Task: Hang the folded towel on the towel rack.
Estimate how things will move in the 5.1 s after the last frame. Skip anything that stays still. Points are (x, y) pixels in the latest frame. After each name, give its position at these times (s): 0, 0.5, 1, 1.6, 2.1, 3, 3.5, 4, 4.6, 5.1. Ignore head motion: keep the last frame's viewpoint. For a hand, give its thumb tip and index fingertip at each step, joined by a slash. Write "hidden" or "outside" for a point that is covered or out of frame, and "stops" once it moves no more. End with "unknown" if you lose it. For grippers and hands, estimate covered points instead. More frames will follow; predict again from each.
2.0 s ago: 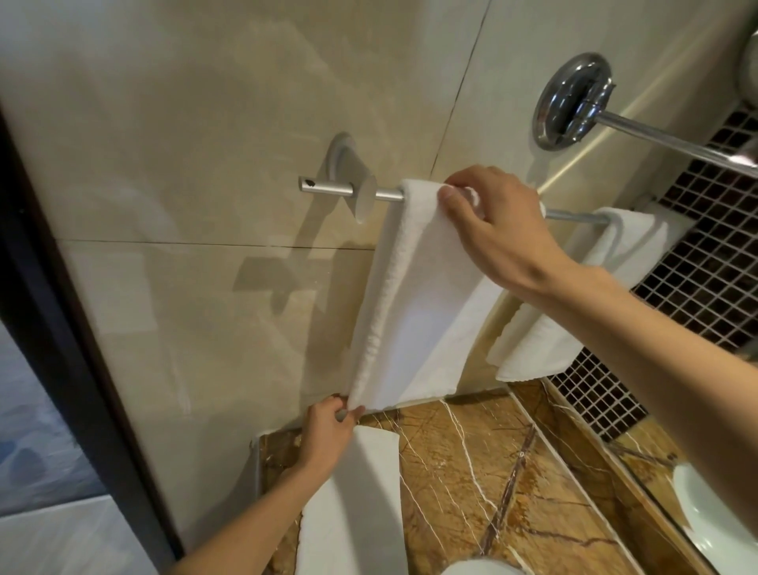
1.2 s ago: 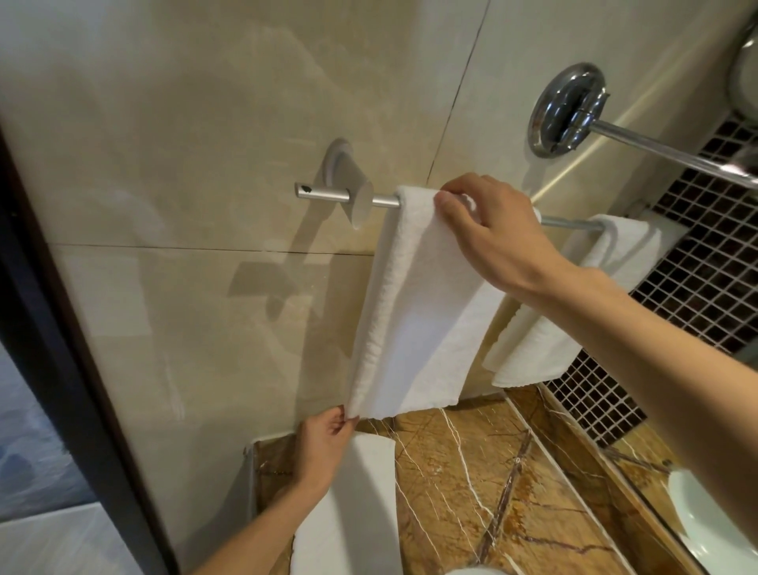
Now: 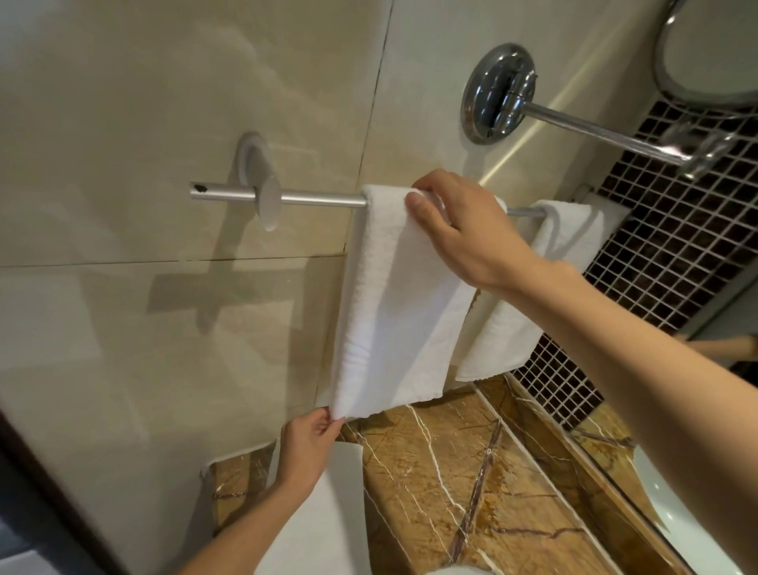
white folded hand towel: (400, 302) (429, 301) (444, 298) (455, 302) stops
white folded hand towel: (322, 528) (322, 528) (322, 528) (322, 528) (322, 528) (322, 528) outside outside (392, 512) (421, 372)
left hand: (344, 421)/(343, 419) (371, 412)/(371, 412) (386, 408)/(385, 405) (375, 410)/(366, 393) (316, 533)/(309, 506) outside outside outside outside/(276, 511) unknown
right hand: (412, 192)/(413, 195) (452, 195)/(448, 199) (475, 200)/(470, 202) (480, 234)/(484, 199) (423, 504)/(424, 444) outside outside outside outside unknown

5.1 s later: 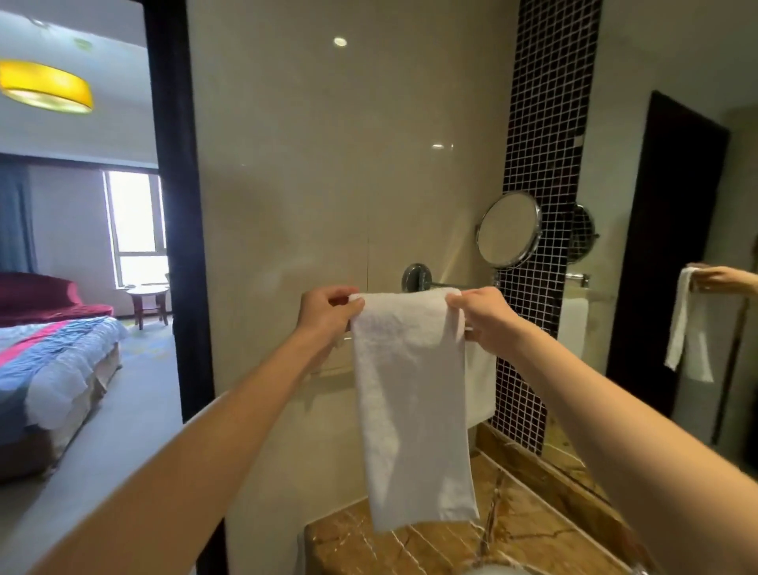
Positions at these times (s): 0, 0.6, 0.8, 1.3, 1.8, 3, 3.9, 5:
white folded hand towel: (413, 405) (395, 292) (389, 285) (366, 338) (387, 298) (391, 371) (384, 401) (380, 409)
left hand: (360, 302)/(355, 293) (361, 191)/(360, 178) (357, 195)/(359, 181) (340, 253)/(346, 239) (344, 205)/(347, 191) (353, 294)/(349, 284) (352, 324)/(352, 324) (355, 330)/(352, 336)
right hand: (447, 301)/(446, 312) (436, 203)/(433, 199) (422, 207)/(419, 203) (397, 263)/(398, 262) (397, 204)/(392, 200) (406, 291)/(404, 294) (404, 321)/(400, 319) (371, 333)/(366, 326)

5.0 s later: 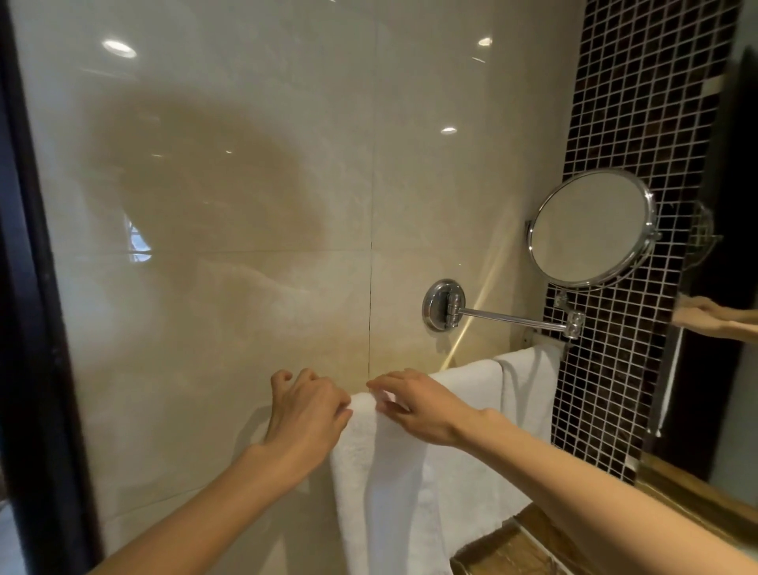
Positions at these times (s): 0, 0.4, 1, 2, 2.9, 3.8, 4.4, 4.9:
white folded hand towel: (387, 492) (389, 483) (381, 478) (377, 510) (363, 499) (363, 494) (364, 490) (362, 485)
left hand: (350, 397)/(345, 405) (376, 402)/(363, 395) (371, 401)/(359, 407) (329, 435)/(332, 413) outside outside outside outside
right hand: (377, 401)/(369, 384) (405, 423)/(409, 354) (417, 400)/(418, 354) (364, 405)/(364, 391) (345, 400)/(349, 395) (351, 392)/(354, 395) (350, 397)/(347, 401) (350, 396)/(346, 400)

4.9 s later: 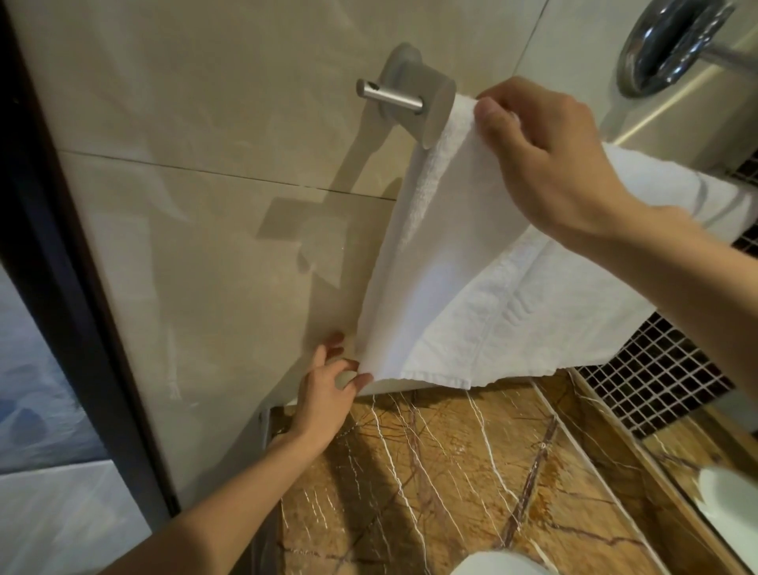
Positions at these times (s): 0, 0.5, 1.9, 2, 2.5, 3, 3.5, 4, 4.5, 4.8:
white folded hand towel: (448, 251) (447, 253) (465, 251) (461, 255) (508, 279) stops
left hand: (371, 377)/(365, 369) (368, 381)/(362, 376) (376, 381)/(366, 363) (380, 381)/(358, 350) (485, 308)/(497, 295) (627, 155)/(593, 148) (644, 166)/(620, 132) (636, 172)/(601, 161) (706, 221)/(697, 185) (713, 223)/(694, 192)
right hand: (488, 96)/(467, 116) (488, 98)/(467, 118) (508, 93)/(526, 147) (532, 97)/(523, 145) (630, 160)/(616, 152) (611, 182)/(613, 136) (635, 188)/(646, 133) (695, 230)/(707, 167) (748, 255)/(743, 180) (747, 257)/(743, 185)

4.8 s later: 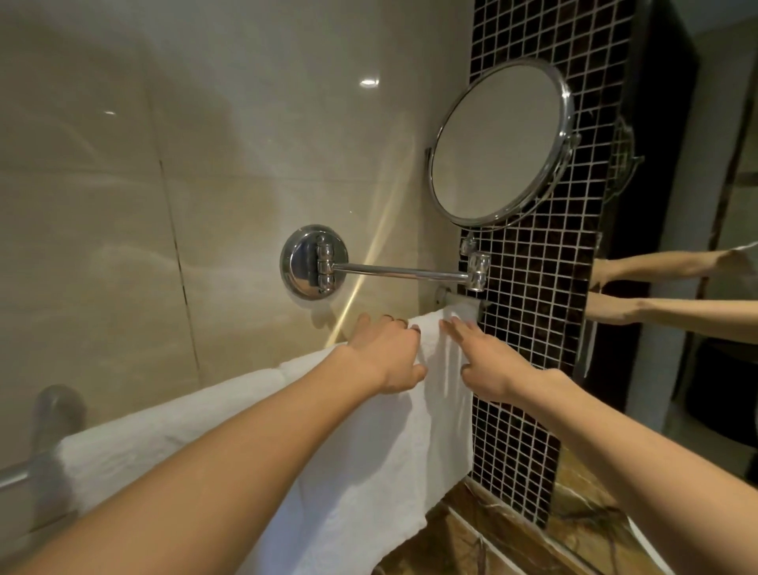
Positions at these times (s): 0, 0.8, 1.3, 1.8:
left hand: (424, 361)/(410, 334) (345, 363)/(326, 346) (218, 409)/(177, 411) (205, 415)/(188, 401)
right hand: (472, 364)/(442, 312) (387, 380)/(342, 331) (263, 424)/(208, 373) (261, 433)/(215, 378)

